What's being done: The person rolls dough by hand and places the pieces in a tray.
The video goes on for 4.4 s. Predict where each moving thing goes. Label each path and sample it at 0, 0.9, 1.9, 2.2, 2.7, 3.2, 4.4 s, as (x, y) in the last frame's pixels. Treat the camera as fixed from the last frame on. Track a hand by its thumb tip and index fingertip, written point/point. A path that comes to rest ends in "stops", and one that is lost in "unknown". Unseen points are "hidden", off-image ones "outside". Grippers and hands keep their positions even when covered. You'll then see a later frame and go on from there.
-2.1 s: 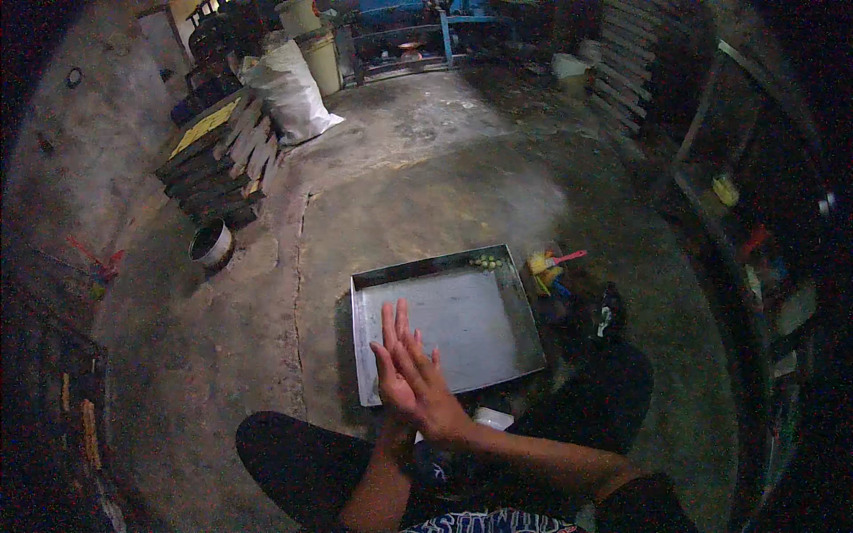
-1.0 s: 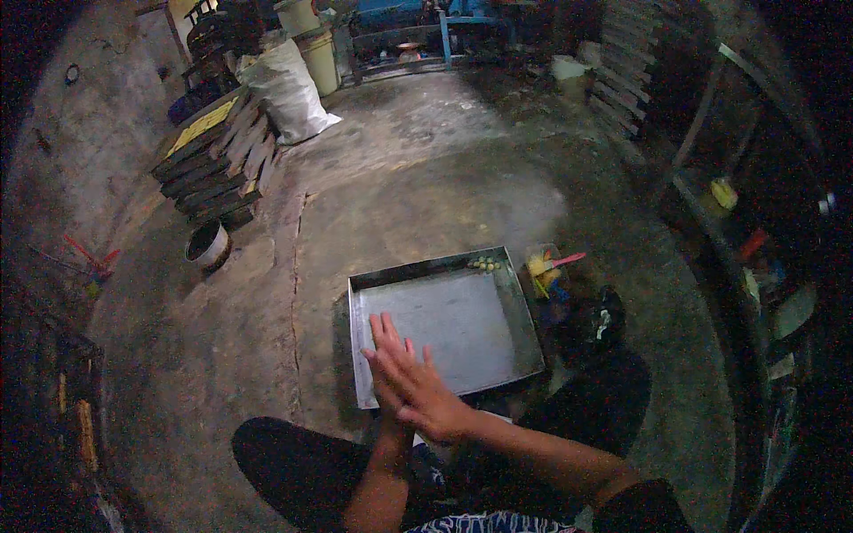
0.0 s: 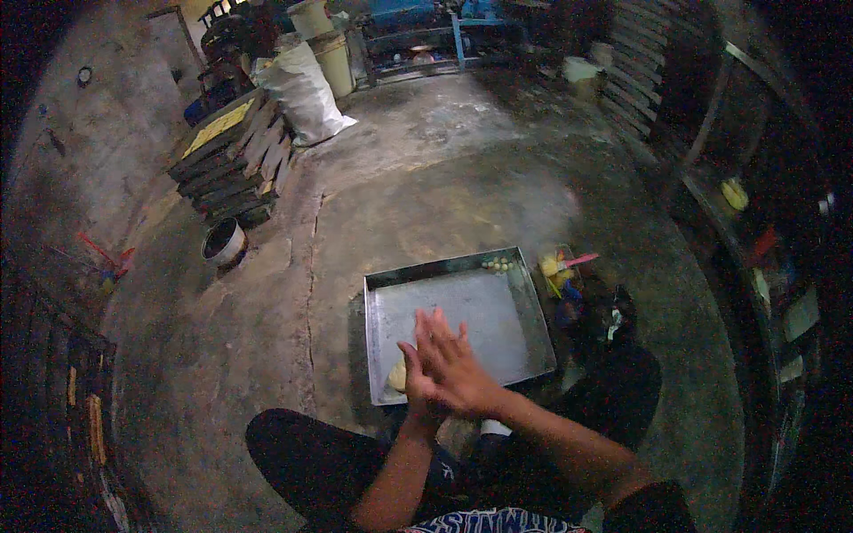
small dough ball: hidden hidden (408, 361) (420, 378) (473, 348) (474, 289) hidden
left hand: (397, 343)/(428, 310) (410, 350)/(446, 321) (387, 350)/(374, 310) (349, 329)/(341, 312) (433, 346)/(428, 342) (457, 371)/(445, 360) (465, 388)/(455, 378)
right hand: (419, 388)/(418, 330) (442, 331)/(463, 278) (409, 365)/(395, 360) (434, 360)/(420, 374) (483, 340)/(474, 341) (482, 279)/(473, 285) (473, 273)/(478, 268)

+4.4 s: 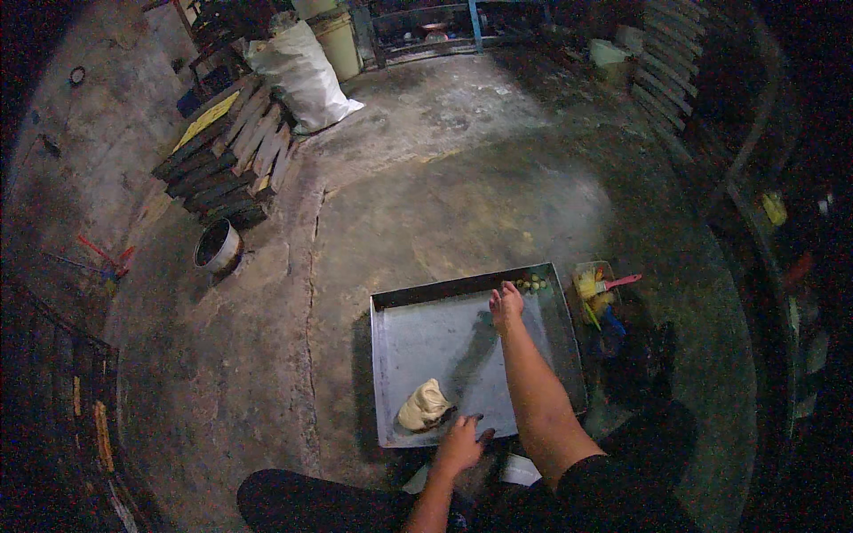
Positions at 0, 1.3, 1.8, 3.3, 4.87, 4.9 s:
left hand: (488, 431)/(477, 416) (440, 440)/(429, 424) (432, 423)/(424, 403) (421, 413)/(418, 405) (444, 395)/(446, 393) (445, 395)/(447, 395)
right hand: (503, 287)/(508, 281) (448, 416)/(453, 402) (437, 403)/(449, 395) (438, 421)/(453, 416) (445, 394)/(443, 390) (446, 395)/(443, 389)

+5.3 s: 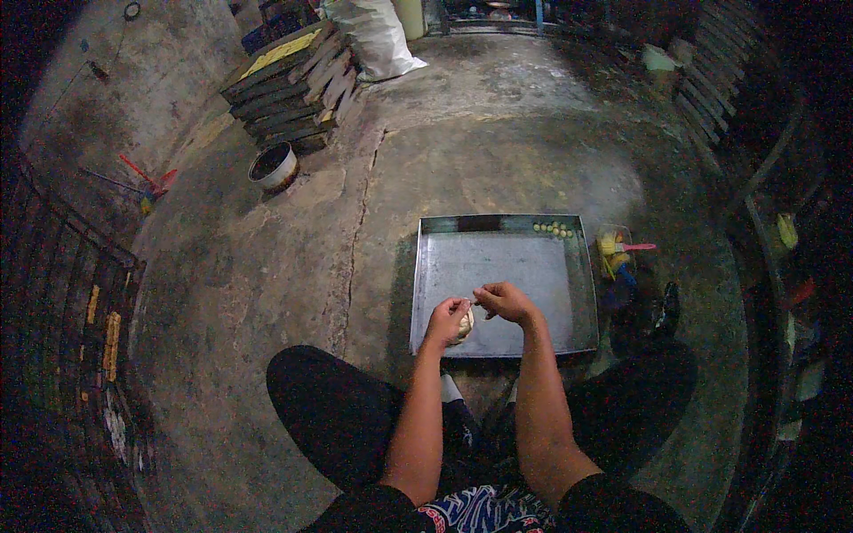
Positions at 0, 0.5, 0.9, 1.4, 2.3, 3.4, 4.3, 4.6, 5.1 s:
small dough piece: (473, 302) (473, 304) (484, 293) (479, 276) (466, 280) (451, 285) (440, 282) (459, 283) (453, 279)
left hand: (467, 301)/(469, 302) (461, 305)/(464, 297) (459, 314)/(461, 299) (456, 287)/(455, 275) (468, 284)/(470, 278) (450, 281)/(457, 284) (433, 274)/(442, 274) (436, 277)/(448, 262) (440, 279)/(446, 275)
right hand: (474, 294)/(477, 303) (484, 295)/(476, 298) (486, 280)/(477, 286) (485, 265)/(479, 279) (467, 273)/(469, 274) (457, 290)/(459, 283) (444, 284)/(436, 266) (463, 288)/(458, 279) (451, 289)/(444, 265)

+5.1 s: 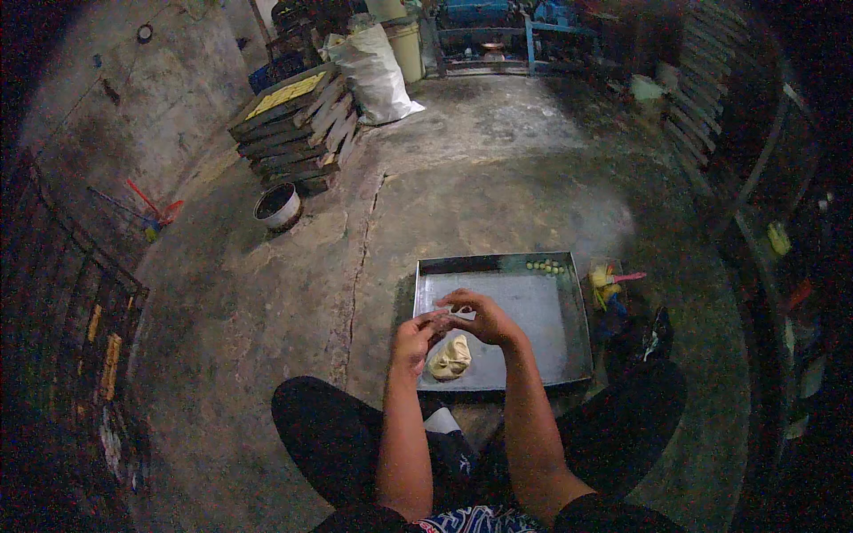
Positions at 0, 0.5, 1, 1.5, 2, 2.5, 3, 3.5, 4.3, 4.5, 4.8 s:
small dough piece: (449, 316) (444, 319) (455, 311) (441, 300) (437, 300) hidden hidden hidden (495, 251) (485, 253) (492, 276)
left hand: (437, 316)/(442, 313) (436, 312)/(450, 315) (440, 310)/(452, 307) (436, 308)/(436, 294) (435, 303)/(434, 287) (518, 366)/(514, 326) (496, 281)/(521, 268) (467, 189)/(474, 170) (490, 258)/(491, 259) (487, 255)/(493, 265) (484, 296)/(495, 289)
right hand: (447, 324)/(440, 302) (451, 325)/(450, 311) (461, 314)/(462, 310) (449, 320)/(439, 291) (469, 281)/(470, 261) (537, 264)/(522, 258) (553, 253)/(499, 253) (489, 187)/(493, 174) (507, 263)/(502, 257) (497, 272)/(485, 250) (502, 282)/(477, 263)

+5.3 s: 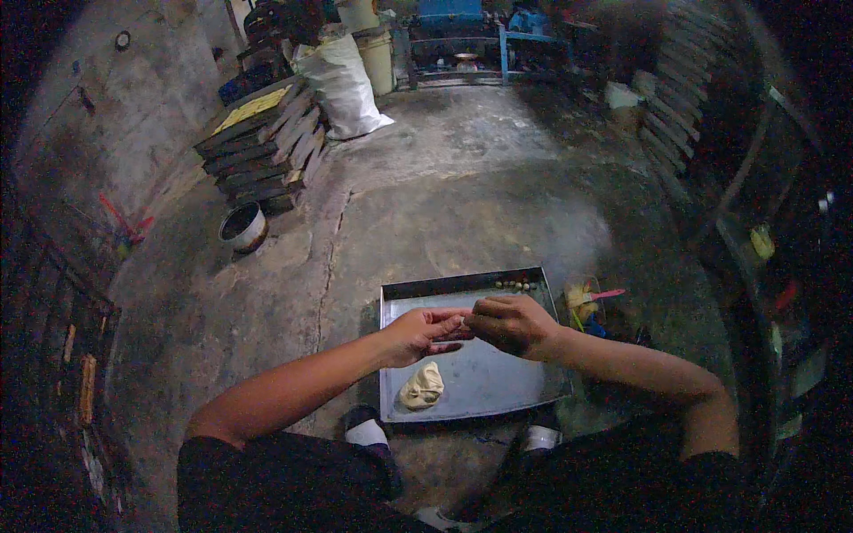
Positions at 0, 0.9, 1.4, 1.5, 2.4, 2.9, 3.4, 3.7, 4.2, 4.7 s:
small dough piece: (464, 322) (461, 311) hidden hidden hidden (468, 305) (467, 311) (471, 309) (465, 304) (471, 297)
left hand: (459, 317)/(473, 319) (456, 308)/(468, 317) (460, 322)/(469, 326) (459, 324)/(470, 328) (466, 310)/(459, 291) (454, 300)/(464, 290) (454, 327)/(461, 304) (463, 323)/(463, 268) (452, 317)/(464, 285) (445, 301)/(462, 296)
right hand: (476, 335)/(471, 322) (477, 316)/(468, 299) (473, 333)/(476, 330) (472, 335)/(469, 329) (473, 328)/(462, 301) (467, 326)/(472, 300) (467, 314)/(457, 305) (467, 312)/(463, 305) (468, 322)/(459, 300) (478, 310)/(468, 287)

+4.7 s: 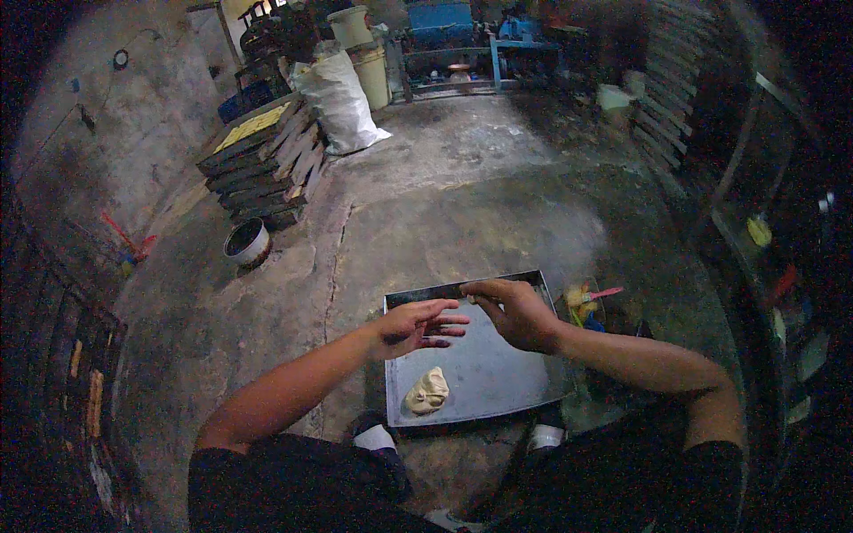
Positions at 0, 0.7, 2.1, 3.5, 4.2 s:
small dough piece: (469, 297) (473, 290) (468, 300) (465, 299) (459, 313)
left hand: (445, 302)/(461, 298) (455, 293)/(471, 285) (466, 299)/(472, 288) (464, 301)/(464, 301) (455, 313)/(460, 312)
right hand: (477, 309)/(467, 288) (488, 303)/(469, 281) (478, 311)/(466, 276) (471, 316)/(464, 287) (470, 327)/(466, 287)

